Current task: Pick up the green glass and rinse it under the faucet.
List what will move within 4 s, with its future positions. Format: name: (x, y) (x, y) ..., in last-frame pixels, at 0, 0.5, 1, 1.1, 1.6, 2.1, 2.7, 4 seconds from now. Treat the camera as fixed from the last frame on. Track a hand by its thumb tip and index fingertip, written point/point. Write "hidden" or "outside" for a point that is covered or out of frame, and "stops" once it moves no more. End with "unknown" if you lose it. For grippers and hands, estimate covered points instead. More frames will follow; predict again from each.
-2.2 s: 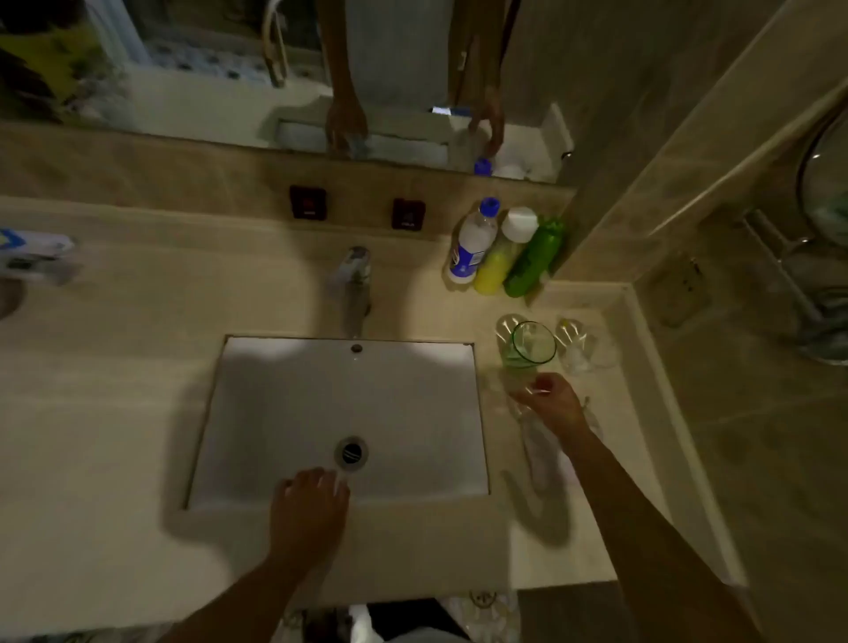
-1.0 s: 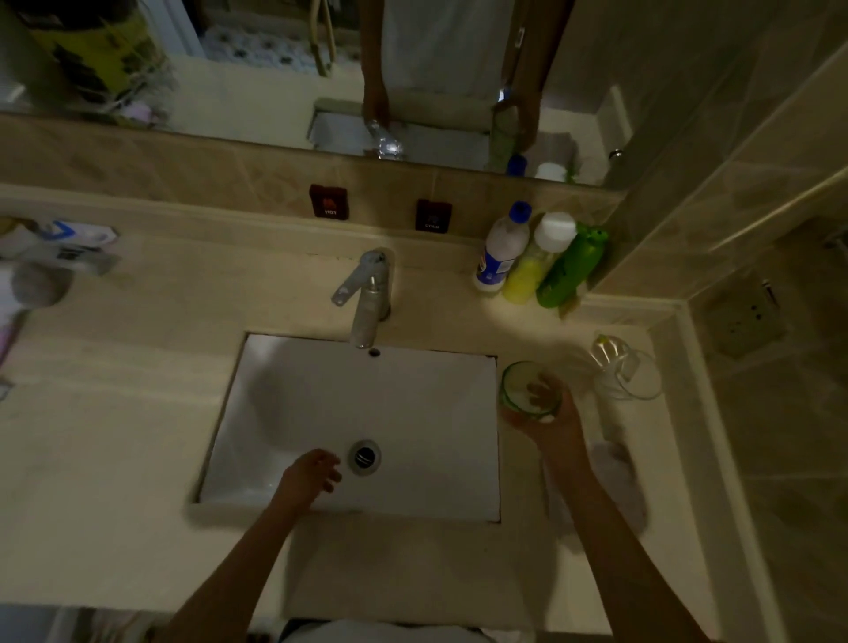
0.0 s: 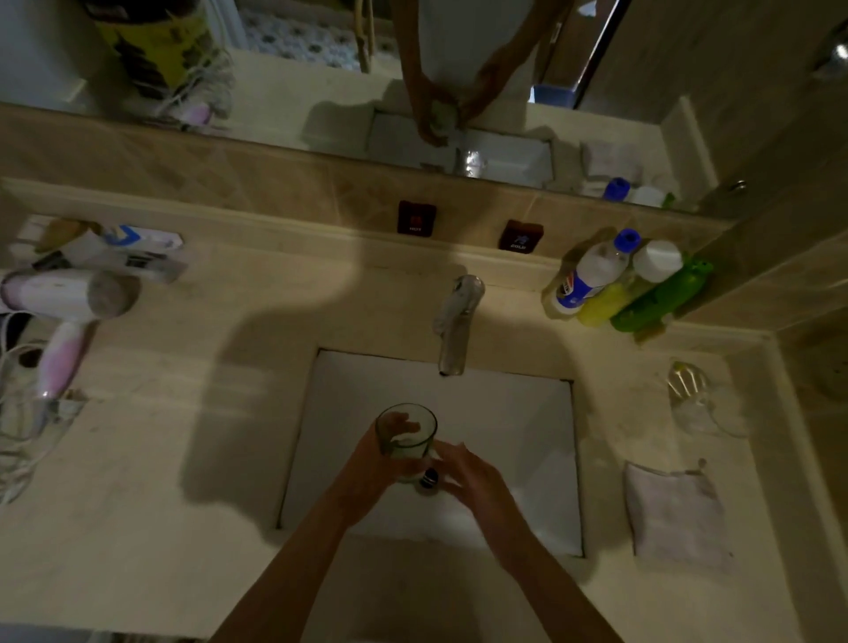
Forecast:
green glass: (407, 436) (437, 404) (448, 393) stops
left hand: (431, 465)/(412, 423) (456, 442)/(435, 396) (466, 429)/(445, 383) (468, 425)/(445, 380) (468, 423)/(446, 375) (464, 426)/(446, 375) (464, 425)/(443, 376) (457, 433)/(438, 380)
right hand: (451, 452)/(430, 448) (451, 315)/(439, 268) (452, 315)/(449, 291) (450, 311)/(448, 290) (445, 302)/(448, 289) (450, 307)/(449, 293) (440, 306)/(449, 296) (452, 309)/(451, 295)

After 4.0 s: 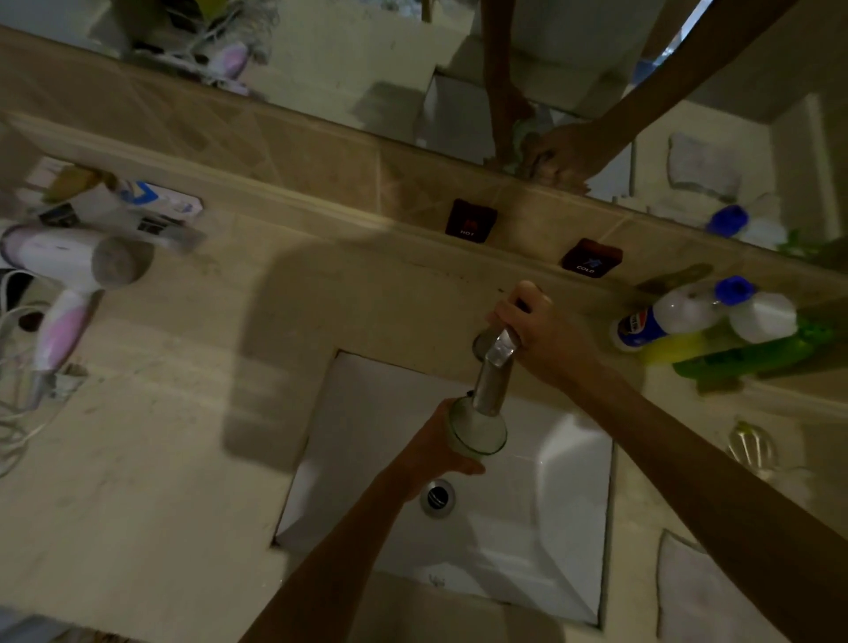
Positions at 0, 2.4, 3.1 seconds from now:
green glass: (476, 428) (453, 457) (450, 466)
chrome faucet handle: (506, 339) (501, 317) (501, 317)
right hand: (496, 335)/(498, 319) (457, 449)/(445, 449) (457, 451)/(445, 452)

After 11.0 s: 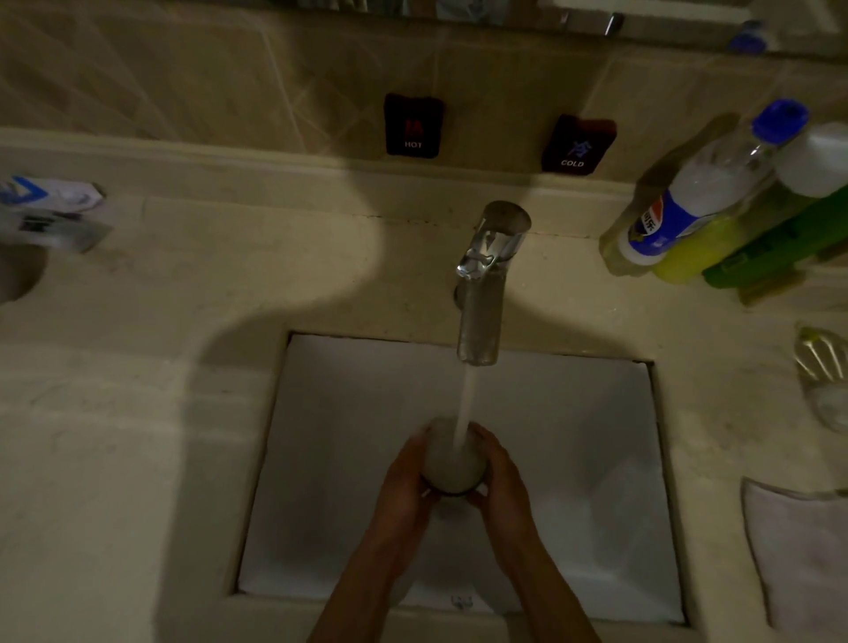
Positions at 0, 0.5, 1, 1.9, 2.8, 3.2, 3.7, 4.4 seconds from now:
green glass: (463, 465) (463, 461) (465, 459) (453, 449) (548, 498) (575, 531) (579, 542) (583, 538)

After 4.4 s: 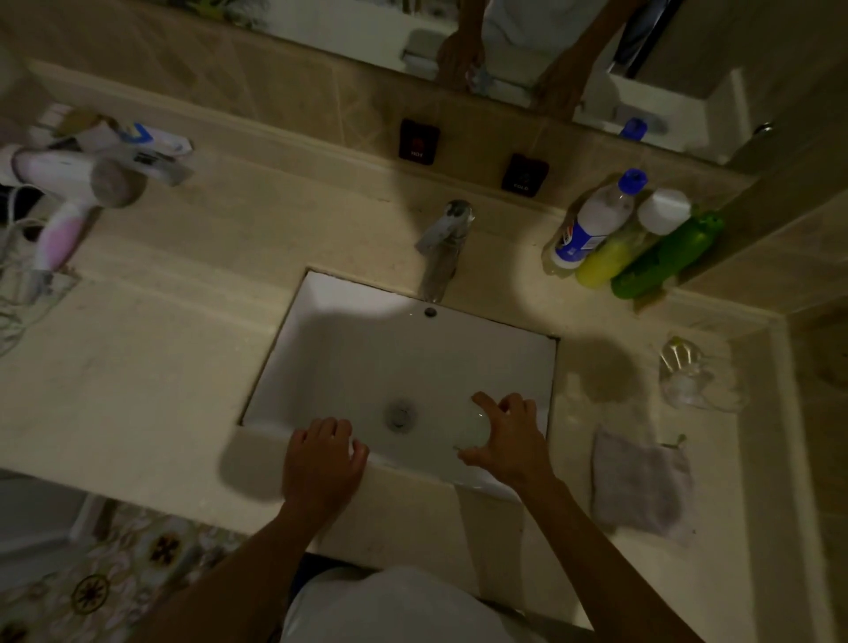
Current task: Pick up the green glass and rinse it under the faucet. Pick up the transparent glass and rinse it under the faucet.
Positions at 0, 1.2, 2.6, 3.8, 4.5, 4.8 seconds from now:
green glass: (477, 430) (478, 418) (575, 393) (622, 349) stops
right hand: (456, 456)/(475, 398) (453, 441)/(485, 388) (552, 417)/(596, 373) (598, 362)/(642, 340) (667, 410)/(678, 409) (677, 385)/(738, 377)

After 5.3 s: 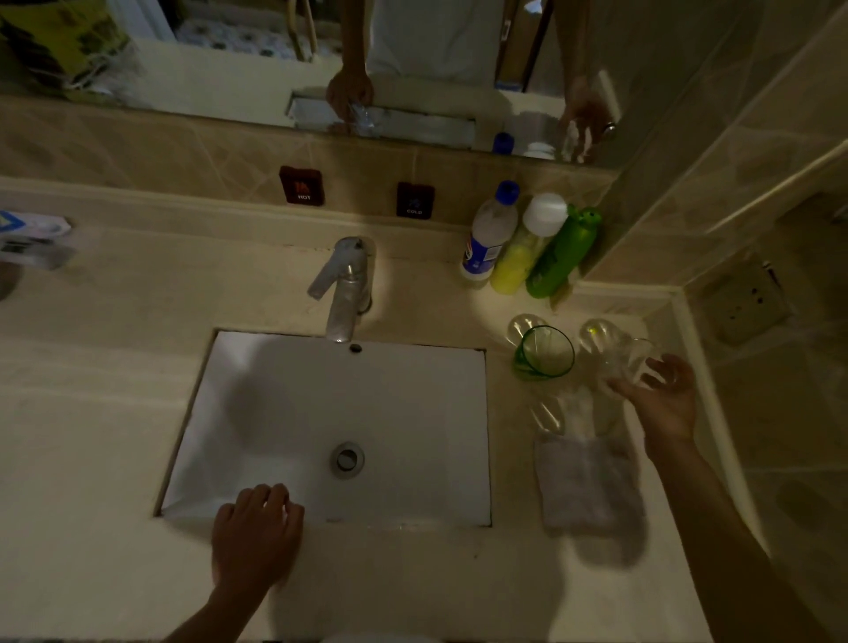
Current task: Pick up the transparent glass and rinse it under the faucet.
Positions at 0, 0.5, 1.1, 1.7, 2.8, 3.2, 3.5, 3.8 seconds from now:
transparent glass: (633, 367) (535, 454) (343, 409) (300, 390) (341, 371) (337, 378) (338, 397) (337, 390)
chrome faucet handle: (337, 266) (337, 266) (337, 266) (337, 266) (348, 271) (354, 268) stops
left hand: (289, 516)/(281, 526) (289, 514)/(284, 521) (305, 448)/(318, 428) (325, 421)/(309, 378) (353, 403)/(339, 348) (348, 413)/(338, 358) (351, 425)/(348, 383) (326, 373)/(342, 368)
right hand: (607, 378)/(657, 356) (495, 478)/(542, 422) (317, 426)/(356, 386) (349, 390)/(346, 374) (350, 265)/(330, 253) (341, 286)/(347, 239) (357, 397)/(350, 387) (354, 367)/(346, 380)

